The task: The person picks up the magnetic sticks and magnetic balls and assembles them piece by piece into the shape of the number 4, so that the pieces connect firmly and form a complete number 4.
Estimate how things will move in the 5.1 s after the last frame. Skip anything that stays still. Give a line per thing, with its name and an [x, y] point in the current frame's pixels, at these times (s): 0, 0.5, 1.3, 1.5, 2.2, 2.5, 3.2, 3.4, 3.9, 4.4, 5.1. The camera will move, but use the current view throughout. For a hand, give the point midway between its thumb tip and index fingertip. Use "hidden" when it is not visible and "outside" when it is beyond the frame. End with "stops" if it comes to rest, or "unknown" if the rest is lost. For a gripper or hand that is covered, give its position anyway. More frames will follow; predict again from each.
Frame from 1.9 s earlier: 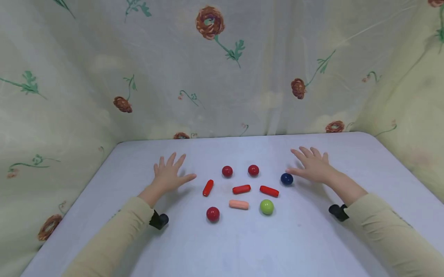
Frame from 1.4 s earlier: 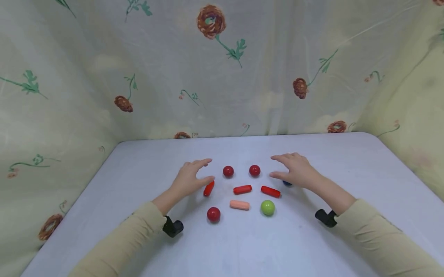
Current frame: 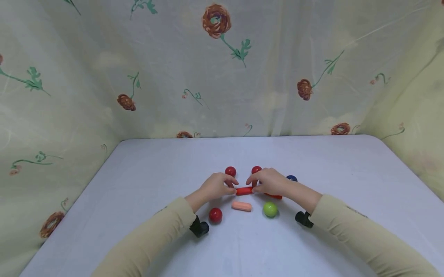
green magnetic ball: [270, 209] [270, 209] [270, 209] [270, 209] [270, 209] [271, 209] [260, 194] [258, 192] stops
left hand: [241, 186] [242, 188] [241, 191] [241, 190] [240, 191] [240, 191] [240, 191] [240, 191] [239, 188] [227, 179] [222, 207]
right hand: [253, 185] [251, 188] [249, 190] [249, 190] [262, 193] [267, 205] [259, 191] [257, 189] stops

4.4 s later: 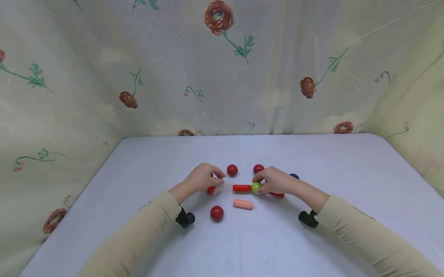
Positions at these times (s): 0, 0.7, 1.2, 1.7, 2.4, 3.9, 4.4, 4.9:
red magnetic stick: [242, 188] [242, 188] [242, 188] [242, 188] [242, 188] [236, 192] [232, 195] [230, 194]
green magnetic ball: [257, 188] [257, 188] [258, 188] [258, 189] hidden [249, 186] [239, 185] [234, 182]
red magnetic ball: [217, 213] [217, 214] [217, 213] [221, 200] [225, 190] [222, 198] [223, 207] [224, 208]
left hand: [229, 178] [224, 205] [223, 208] [226, 195] [230, 186] [228, 195] [229, 204] [230, 204]

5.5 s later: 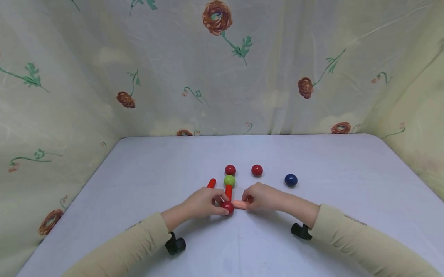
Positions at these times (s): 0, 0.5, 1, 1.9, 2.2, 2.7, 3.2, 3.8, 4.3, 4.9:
blue magnetic ball: [291, 180] [291, 180] [291, 180] [291, 180] [291, 180] [291, 180] [293, 182] [292, 181] [286, 186] [276, 195]
right hand: [248, 203] [253, 203] [254, 205] [253, 204] [267, 175] [285, 175] [290, 178] [290, 177] [284, 182] [275, 191]

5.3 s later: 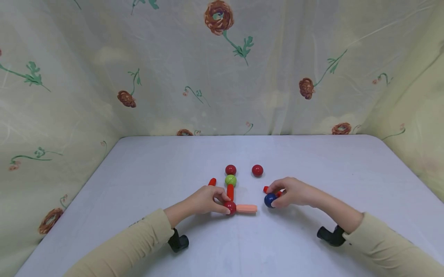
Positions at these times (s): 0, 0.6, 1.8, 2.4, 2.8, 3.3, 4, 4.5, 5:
blue magnetic ball: [271, 200] [264, 206] stops
red magnetic stick: [273, 192] [273, 192] [273, 192] [273, 192] [273, 192] [265, 190] [262, 192] stops
left hand: [234, 203] [234, 203] [236, 203] [237, 203] [237, 203] [237, 203] [237, 203] [237, 203] [250, 202]
right hand: [271, 196] [265, 201] [271, 187] [271, 186] [269, 187] [264, 184] [261, 186] stops

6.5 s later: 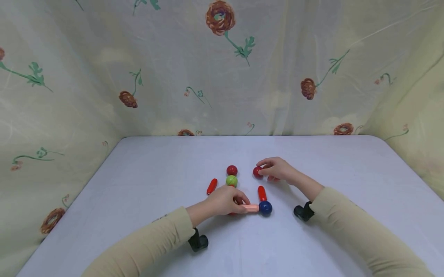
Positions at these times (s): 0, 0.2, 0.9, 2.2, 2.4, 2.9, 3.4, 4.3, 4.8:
left hand: [252, 204] [253, 203] [268, 201] [268, 203] [269, 203] [245, 181] [223, 176] [219, 183] [224, 182]
right hand: [260, 167] [260, 168] [261, 169] [261, 175] [261, 175] [267, 178] [265, 193] [264, 200] [266, 200]

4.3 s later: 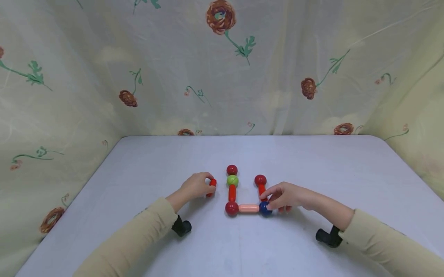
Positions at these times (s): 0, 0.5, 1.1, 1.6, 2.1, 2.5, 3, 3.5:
red magnetic stick: [212, 187] [216, 187] [231, 194] [250, 217] [261, 227] [263, 228] [265, 226] [266, 226]
left hand: [219, 182] [224, 182] [236, 190] [255, 209] [266, 220] [267, 221] stops

